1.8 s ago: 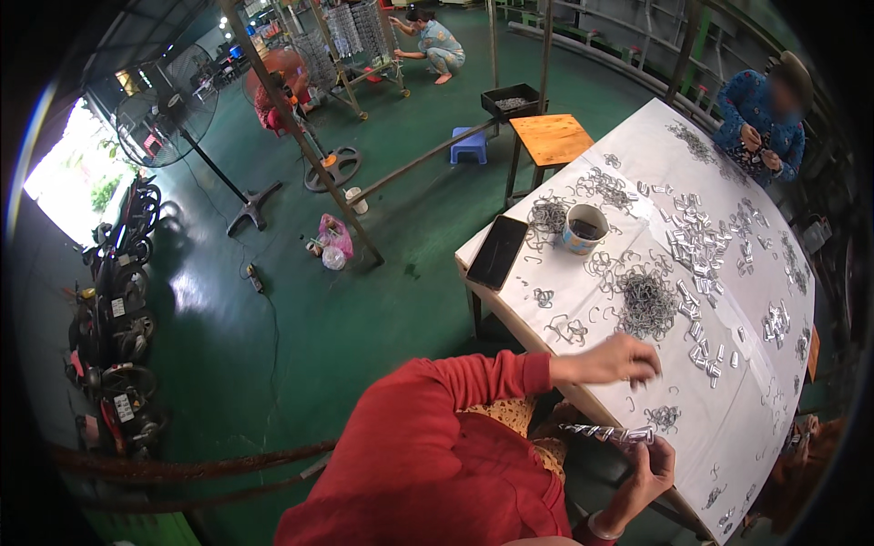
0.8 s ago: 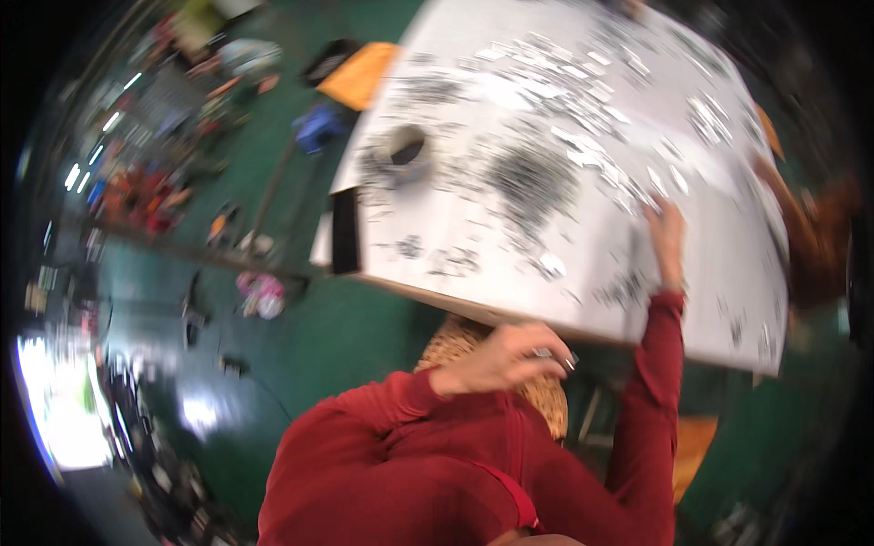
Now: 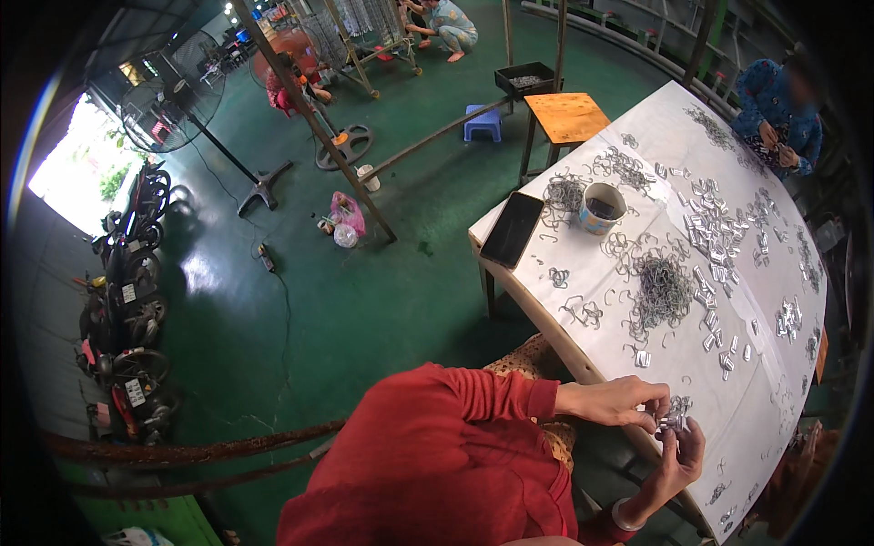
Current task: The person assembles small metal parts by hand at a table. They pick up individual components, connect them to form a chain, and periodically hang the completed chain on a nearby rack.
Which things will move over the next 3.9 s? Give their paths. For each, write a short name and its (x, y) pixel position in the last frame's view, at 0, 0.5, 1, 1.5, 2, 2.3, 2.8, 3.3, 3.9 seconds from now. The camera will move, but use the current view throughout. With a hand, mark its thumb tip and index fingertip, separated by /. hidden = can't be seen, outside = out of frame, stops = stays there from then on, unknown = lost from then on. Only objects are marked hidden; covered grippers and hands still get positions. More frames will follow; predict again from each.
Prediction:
long chain of metal buckles and hooks: (660, 425) (633, 414) (645, 415) (633, 420) (630, 424) (663, 416) (660, 415) (646, 415) (647, 409)
left hand: (649, 430)/(656, 414) (647, 392)/(662, 357) (645, 308)/(646, 303) (653, 287)/(651, 285) (678, 308)/(679, 305) (666, 420)/(666, 413) (665, 403)/(668, 395) (654, 392)/(656, 384) (663, 395)/(665, 388)

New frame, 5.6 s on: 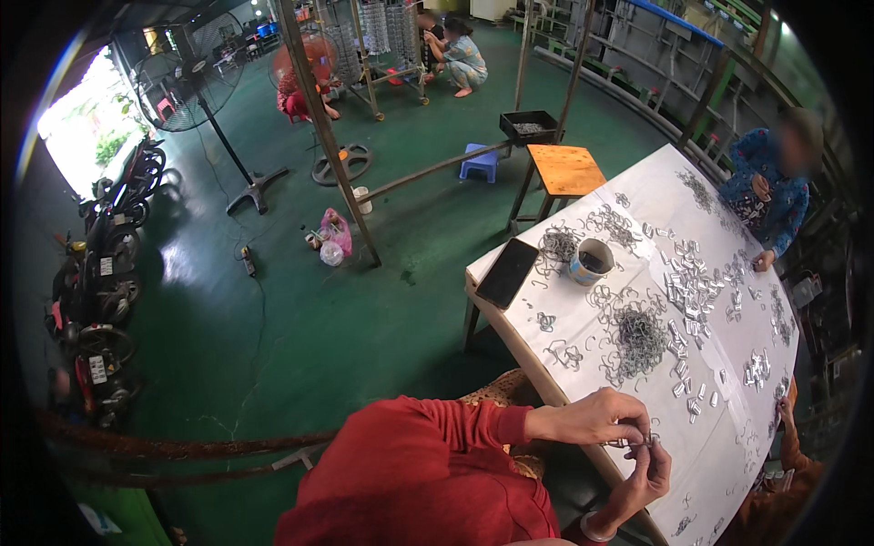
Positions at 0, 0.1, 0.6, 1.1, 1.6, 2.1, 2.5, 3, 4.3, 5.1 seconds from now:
long chain of metal buckles and hooks: (628, 442) (629, 442) (629, 445) (612, 435) (609, 435) (615, 436) (619, 437) (618, 443) (614, 449) outside
silver metal buckle: hidden hidden hidden hidden hidden (692, 410) (647, 442) (635, 438) (642, 440) hidden
left hand: (635, 440)/(638, 433) (635, 441)/(639, 434) (637, 441)/(641, 432) (633, 420)/(633, 416) (617, 430)/(623, 431) (604, 453)/(611, 450) (619, 449)/(625, 446) (607, 447)/(615, 441) (629, 444)/(635, 437) unknown
right hand: (644, 450)/(649, 442) (645, 449)/(650, 440) (646, 452)/(652, 445) (634, 439)/(641, 431) (657, 444)/(658, 432) (691, 414)/(696, 408) (646, 450)/(656, 441) (632, 448)/(646, 440) (636, 450)/(647, 440) unknown

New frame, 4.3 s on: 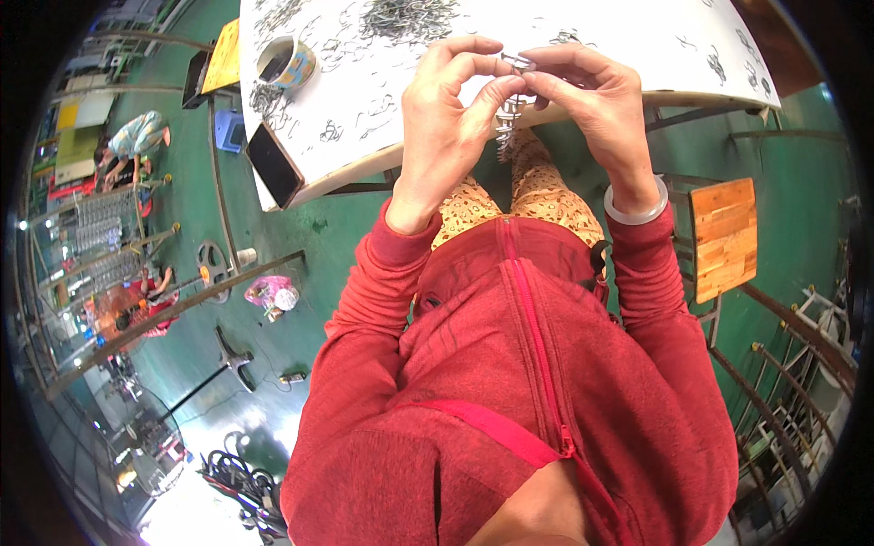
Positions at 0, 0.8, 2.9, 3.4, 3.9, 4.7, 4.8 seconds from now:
long chain of metal buckles and hooks: (508, 112) (738, 194) hidden hidden hidden hidden hidden

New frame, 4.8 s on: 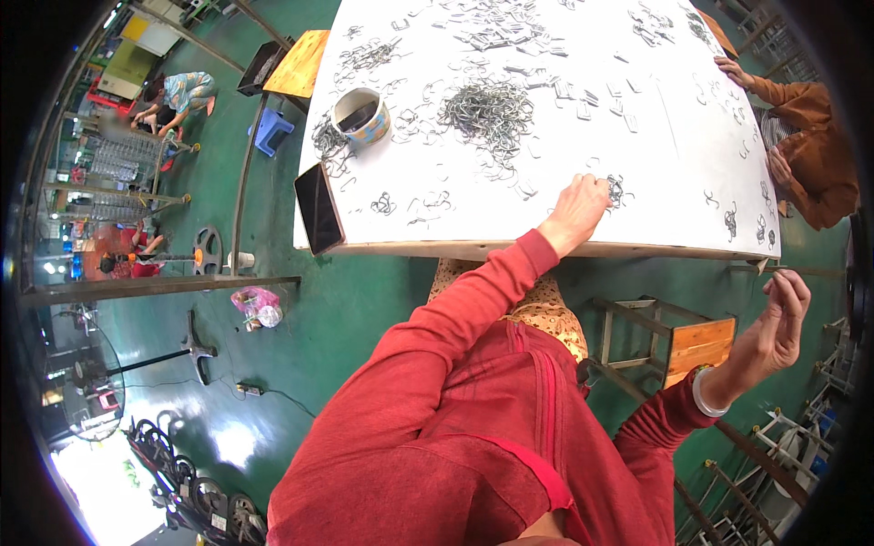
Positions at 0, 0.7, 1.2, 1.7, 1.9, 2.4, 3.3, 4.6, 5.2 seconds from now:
short chain of metal buckles and hooks: hidden hidden (594, 121) (644, 251) (642, 259) (650, 241) (601, 226) (608, 210) (595, 206)
left hand: (603, 200)/(596, 195) (492, 140)/(484, 136) (497, 118)/(497, 123) (569, 201)/(569, 197) (608, 206)/(606, 194) (502, 182)/(501, 178) (593, 241)/(585, 231) (589, 238)/(590, 229) (565, 219)/(561, 198)
right hand: (775, 290)/(775, 276) (628, 134)/(625, 119) (595, 115)/(591, 106) (655, 241)/(658, 226) (650, 254)/(654, 240) (656, 236)/(654, 221) (610, 235)/(611, 217) (614, 217)/(621, 190) (615, 210)/(625, 187)

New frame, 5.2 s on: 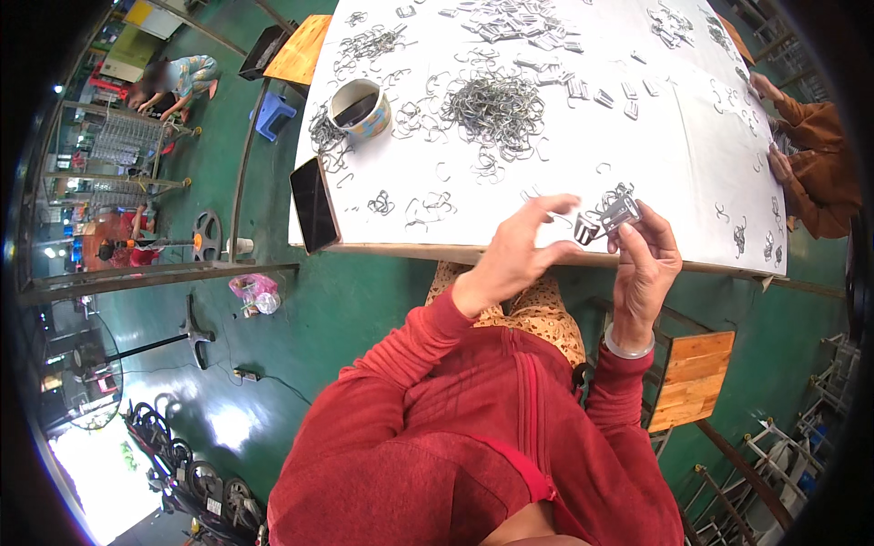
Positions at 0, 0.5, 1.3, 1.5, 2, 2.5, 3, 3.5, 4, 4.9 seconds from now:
short chain of metal buckles and hooks: (604, 220) (619, 213) (582, 279) (588, 265) (575, 288) (572, 290) (584, 266) (604, 283) (603, 276) (586, 283)
silver metal buckle: (631, 108) (631, 108) (631, 108) (631, 108) (631, 108) (639, 126) (615, 265) (622, 279) (618, 274) hidden
left hand: (571, 231)/(568, 209) (497, 185)/(491, 178) (539, 216)/(544, 211) (576, 275)/(579, 264) (567, 283)/(577, 280) (571, 288)/(569, 283) (572, 266)/(576, 263) (537, 236)/(539, 211) (495, 131)/(492, 125) (584, 280)/(585, 271)
right hand: (625, 226)/(637, 201) (627, 223)/(636, 198) (592, 284)/(606, 255) (591, 278)/(603, 258) (642, 173)/(632, 159) (633, 130)/(631, 121) (609, 269)/(617, 249) (626, 290)/(638, 274) (618, 287)/(629, 272) (595, 288)/(602, 272)

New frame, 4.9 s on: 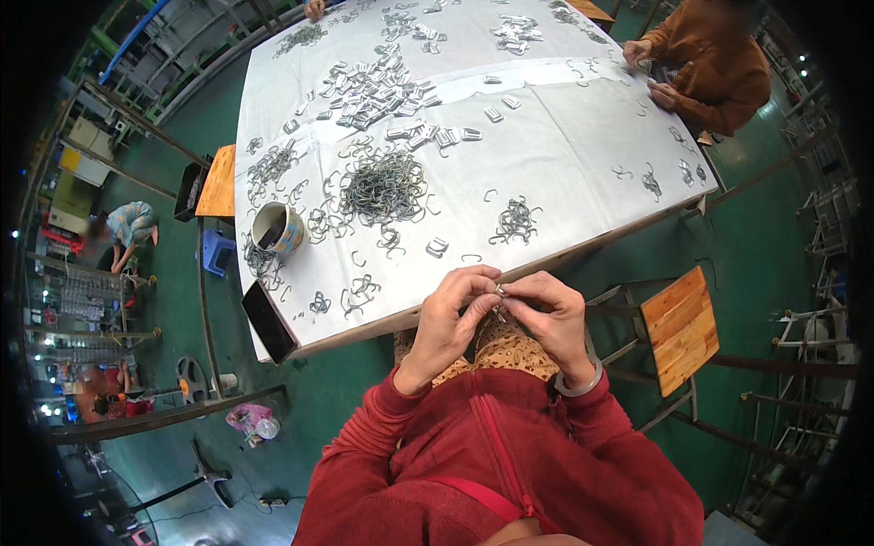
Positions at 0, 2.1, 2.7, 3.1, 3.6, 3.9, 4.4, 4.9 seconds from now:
short chain of metal buckles and hooks: (498, 300) (522, 292) (506, 298) (505, 297) (504, 295) (503, 281) (503, 290) (495, 289)
silver metal buckle: (471, 134) (471, 134) (471, 134) (471, 134) (493, 216) (502, 274) (505, 274) (497, 280)
left hand: (494, 299)/(493, 291) (455, 171)/(455, 173) (516, 303)/(520, 292) (502, 315)/(503, 303) (500, 303)/(501, 295) (504, 290)/(495, 277) (420, 208)/(418, 204) (411, 189)/(411, 190)
right hand: (510, 301)/(508, 285) (536, 295)/(536, 279) (529, 301)/(525, 283) (453, 128)/(454, 121) (506, 213)/(501, 199) (518, 277)/(517, 257) (523, 290)/(523, 271) (510, 289)/(509, 273)

